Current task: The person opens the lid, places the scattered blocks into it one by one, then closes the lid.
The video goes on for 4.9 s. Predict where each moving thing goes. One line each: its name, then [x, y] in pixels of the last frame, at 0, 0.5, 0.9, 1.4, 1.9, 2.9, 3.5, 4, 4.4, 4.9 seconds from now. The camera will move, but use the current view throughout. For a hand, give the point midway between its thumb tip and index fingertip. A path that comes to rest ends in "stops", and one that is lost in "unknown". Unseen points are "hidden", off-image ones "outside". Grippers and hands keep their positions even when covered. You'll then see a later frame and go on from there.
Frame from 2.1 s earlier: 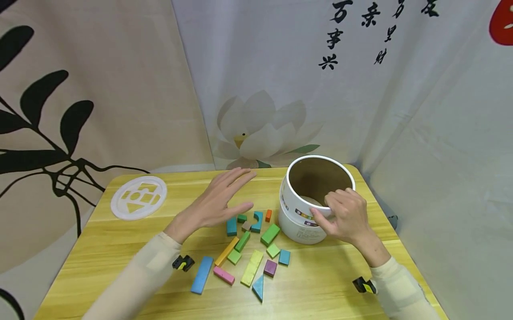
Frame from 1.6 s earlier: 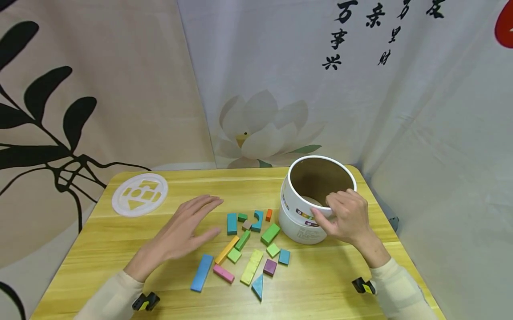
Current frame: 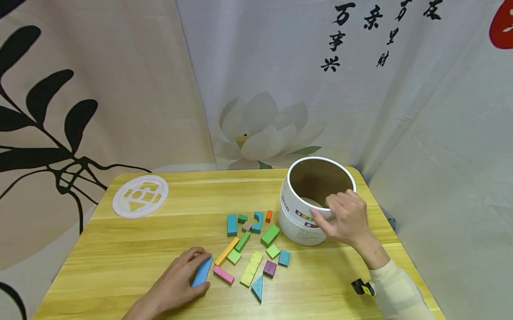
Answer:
long light blue block: [202, 272] [201, 269] [200, 269] [193, 244] [209, 219] [278, 174] [314, 166] [319, 169] hidden hidden
left hand: [209, 268] [202, 266] [198, 268] [192, 242] [208, 218] [279, 173] [313, 167] [319, 169] [323, 165] [300, 168]

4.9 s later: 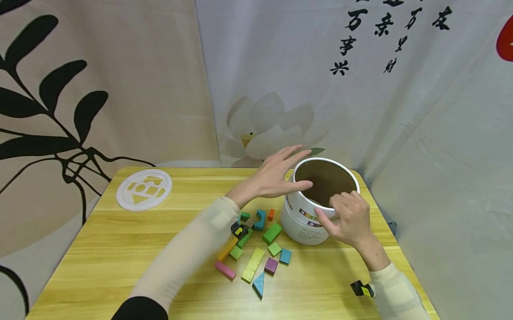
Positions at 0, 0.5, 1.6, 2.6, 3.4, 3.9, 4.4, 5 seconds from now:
teal block: [235, 222] [235, 222] [234, 219] [226, 219] [228, 206] [253, 188] [285, 172] [309, 166]
left hand: [307, 167] [259, 176] [239, 216] [228, 218] [230, 204] [254, 188] [286, 172] [311, 166]

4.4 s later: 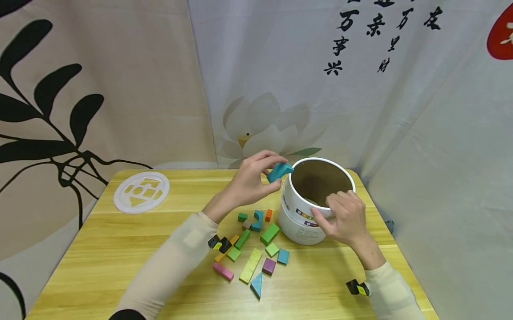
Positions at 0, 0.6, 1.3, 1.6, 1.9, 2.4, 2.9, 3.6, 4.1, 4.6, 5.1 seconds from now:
teal block: [280, 172] [304, 166] [317, 175] hidden hidden hidden hidden hidden hidden hidden hidden
left hand: [281, 171] [306, 166] [321, 167] [320, 166] [314, 165] [277, 175] [243, 202] [231, 237] [231, 244] [229, 244] [224, 243]

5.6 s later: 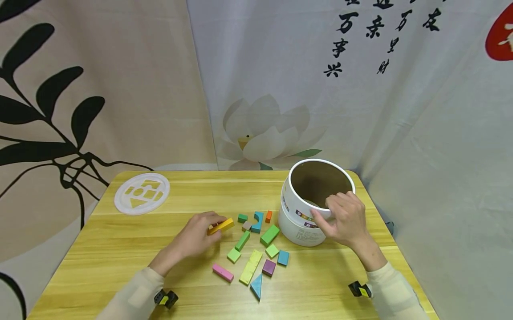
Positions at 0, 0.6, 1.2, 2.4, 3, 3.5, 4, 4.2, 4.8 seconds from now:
long orange-yellow block: [221, 227] [245, 195] [282, 170] [321, 169] hidden hidden hidden hidden hidden
left hand: [221, 225] [245, 194] [282, 170] [320, 168] [318, 166] [287, 163] [249, 184] [241, 195] [240, 215]

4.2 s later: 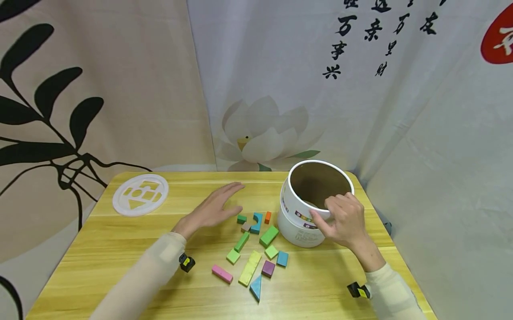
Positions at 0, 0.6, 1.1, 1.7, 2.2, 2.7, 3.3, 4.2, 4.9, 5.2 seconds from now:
small dark green block: [241, 220] [241, 220] [241, 219] [234, 214] [234, 200] [250, 181] [292, 170] [318, 176] hidden hidden
left hand: [241, 196] [240, 216] [242, 221] [235, 215] [235, 202] [250, 182] [292, 172] [319, 176] [321, 171] [314, 169]

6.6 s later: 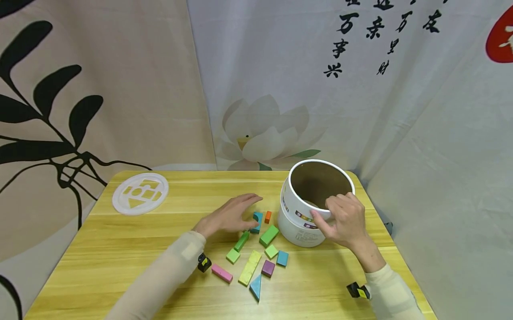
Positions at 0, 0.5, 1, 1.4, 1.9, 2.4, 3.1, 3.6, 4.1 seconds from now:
teal arch block: [258, 222] [257, 222] [257, 222] [255, 219] [254, 212] [260, 200] [287, 176] [310, 173] [321, 177]
left hand: [257, 210] [258, 221] [259, 222] [257, 220] [256, 212] [261, 200] [287, 177] [310, 173] [323, 177]

